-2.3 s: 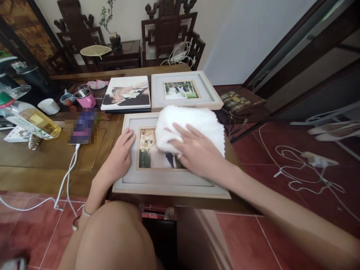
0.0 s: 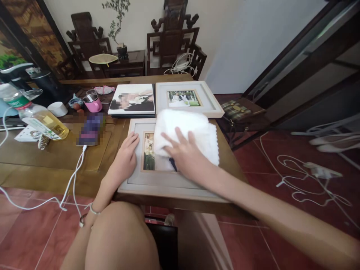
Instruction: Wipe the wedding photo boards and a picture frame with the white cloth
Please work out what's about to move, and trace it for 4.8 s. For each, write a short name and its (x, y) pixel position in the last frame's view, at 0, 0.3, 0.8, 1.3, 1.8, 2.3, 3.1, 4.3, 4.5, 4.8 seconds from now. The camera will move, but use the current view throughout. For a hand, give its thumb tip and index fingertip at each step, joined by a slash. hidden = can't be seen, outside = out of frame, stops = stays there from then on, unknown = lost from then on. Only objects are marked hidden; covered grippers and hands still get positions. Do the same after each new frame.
white cloth: (186, 135) (191, 203) (177, 123) (177, 178) (164, 129) (175, 149) (224, 171) (197, 123) (213, 112) (211, 131)
left hand: (133, 151)/(142, 137) (133, 151)/(143, 138) (133, 151)/(143, 138) (135, 149)/(143, 138) (133, 148)/(142, 135) (140, 147)/(144, 135) (142, 149)/(146, 137) (133, 151)/(145, 138) stops
right hand: (180, 157)/(163, 150) (174, 232)/(167, 232) (174, 141)/(158, 136) (176, 203)/(156, 201) (163, 148)/(146, 145) (177, 172)/(154, 167) (223, 193)/(203, 197) (197, 139)/(179, 138) (224, 128)/(202, 123) (212, 150)/(192, 145)

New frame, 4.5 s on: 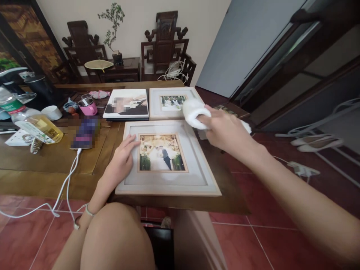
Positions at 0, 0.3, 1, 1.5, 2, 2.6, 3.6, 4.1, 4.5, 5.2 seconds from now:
white cloth: (201, 116) (200, 133) (195, 125) (214, 180) (187, 118) (194, 178) (183, 172) (214, 169) (163, 167) (161, 167)
left hand: (129, 153)/(142, 143) (129, 152)/(142, 143) (129, 153)/(142, 142) (129, 151)/(141, 141) (129, 152)/(141, 141) (133, 150)/(142, 140) (132, 150)/(142, 141) (129, 151)/(142, 141) (128, 150)/(140, 140) (130, 146)/(137, 133)
right hand: (212, 130)/(192, 125) (202, 150)/(184, 147) (196, 142)/(179, 136) (229, 211)/(197, 207) (185, 135)/(170, 129) (196, 203)/(174, 199) (169, 198)/(157, 192) (213, 195)/(193, 195) (154, 192)/(146, 189) (148, 191)/(143, 186)

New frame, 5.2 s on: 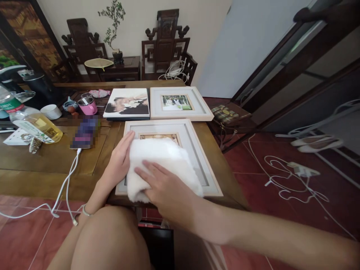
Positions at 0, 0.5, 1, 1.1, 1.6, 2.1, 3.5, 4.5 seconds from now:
white cloth: (162, 168) (154, 130) (200, 123) (203, 119) (187, 131) (195, 148) (194, 134) (210, 159)
left hand: (130, 146)/(138, 133) (133, 149)/(137, 132) (129, 154)/(141, 140) (129, 155)/(144, 144) (128, 153)/(142, 149) (129, 155)/(142, 141) stops
right hand: (148, 192)/(144, 187) (148, 150)/(139, 146) (199, 135)/(183, 136) (211, 124)/(194, 124) (188, 148)/(174, 146) (201, 172)/(178, 166) (190, 152)/(177, 147) (205, 182)/(186, 175)

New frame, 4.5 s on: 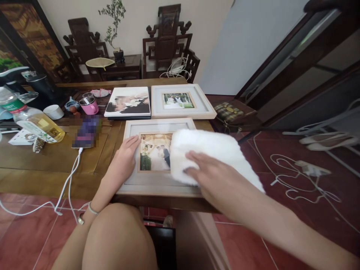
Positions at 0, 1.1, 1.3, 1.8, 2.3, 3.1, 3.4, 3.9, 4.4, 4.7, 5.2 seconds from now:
white cloth: (211, 157) (217, 184) (208, 174) (194, 129) (200, 168) (202, 175) (200, 159) (199, 152) (200, 153) (192, 134) (200, 172)
right hand: (206, 181)/(187, 174) (210, 204)/(189, 197) (213, 199)/(188, 193) (187, 148)/(175, 143) (202, 190)/(179, 185) (201, 199)/(180, 197) (204, 182)/(179, 177) (199, 177)/(181, 174) (201, 176)/(180, 172) (190, 155)/(175, 151) (199, 195)/(178, 191)

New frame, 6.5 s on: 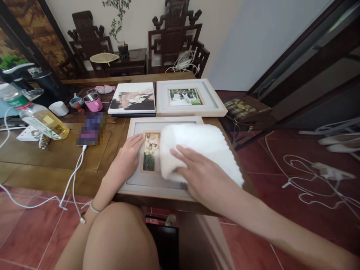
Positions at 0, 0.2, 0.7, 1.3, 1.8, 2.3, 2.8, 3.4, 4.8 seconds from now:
white cloth: (197, 153) (211, 184) (198, 137) (207, 184) (203, 168) (199, 150) (212, 194) (199, 161) (194, 133)
right hand: (190, 176)/(176, 172) (203, 207)/(187, 206) (193, 160)/(178, 153) (214, 214)/(186, 208) (200, 194)/(180, 189) (197, 173)/(177, 165) (212, 223)/(185, 216) (199, 187)/(177, 182) (190, 152)/(173, 147)

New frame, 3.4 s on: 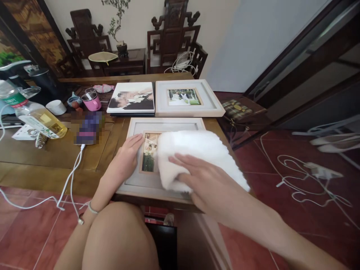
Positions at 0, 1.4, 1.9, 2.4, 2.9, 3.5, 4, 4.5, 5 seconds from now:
white cloth: (198, 160) (193, 132) (191, 111) (198, 181) (197, 119) (191, 183) (181, 131) (192, 175) (170, 151)
left hand: (132, 153)/(146, 138) (131, 154)/(147, 138) (131, 152)/(145, 137) (132, 152)/(146, 137) (130, 154)/(145, 138) (131, 152)/(146, 137) (131, 153)/(146, 138) (133, 152)/(144, 137) (140, 146)/(143, 130)
right hand: (198, 186)/(177, 182) (189, 152)/(173, 146) (189, 132)/(175, 124) (181, 205)/(165, 194) (203, 139)/(177, 131) (184, 210)/(167, 205) (177, 154)/(158, 149) (184, 206)/(170, 204) (162, 175)/(150, 172)

